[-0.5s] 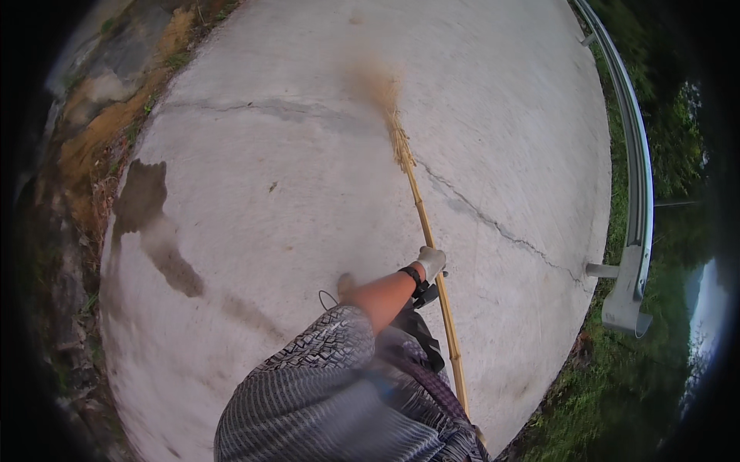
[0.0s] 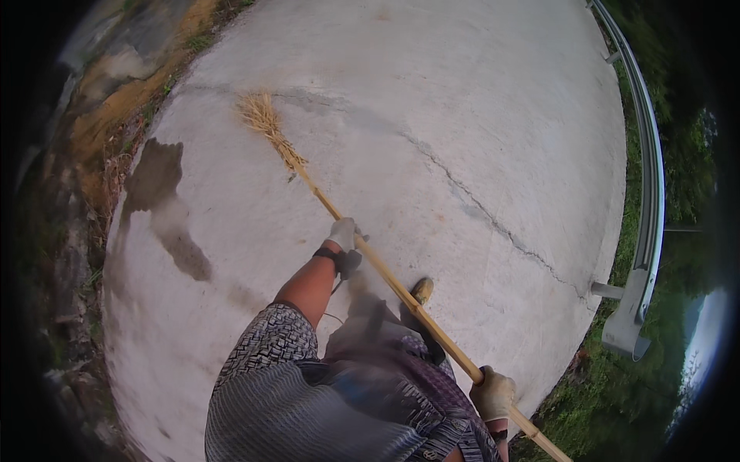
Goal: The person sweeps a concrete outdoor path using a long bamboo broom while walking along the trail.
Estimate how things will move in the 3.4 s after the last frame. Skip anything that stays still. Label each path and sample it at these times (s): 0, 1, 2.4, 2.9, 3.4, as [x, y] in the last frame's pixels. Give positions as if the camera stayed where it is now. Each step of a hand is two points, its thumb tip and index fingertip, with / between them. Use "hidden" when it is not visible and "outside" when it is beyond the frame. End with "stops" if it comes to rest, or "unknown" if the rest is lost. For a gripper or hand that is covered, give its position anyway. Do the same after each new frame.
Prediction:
long bamboo broom: [364, 248] [348, 302] [348, 245] [350, 234] [461, 309]
left hand: [353, 221]/[356, 224] [320, 281]/[327, 284] [332, 218]/[334, 225] [324, 193]/[325, 203] [464, 294]/[467, 295]
right hand: [482, 381]/[483, 379] [538, 299]/[533, 293] [568, 322]/[570, 307] [527, 357]/[527, 350] [627, 377]/[629, 370]

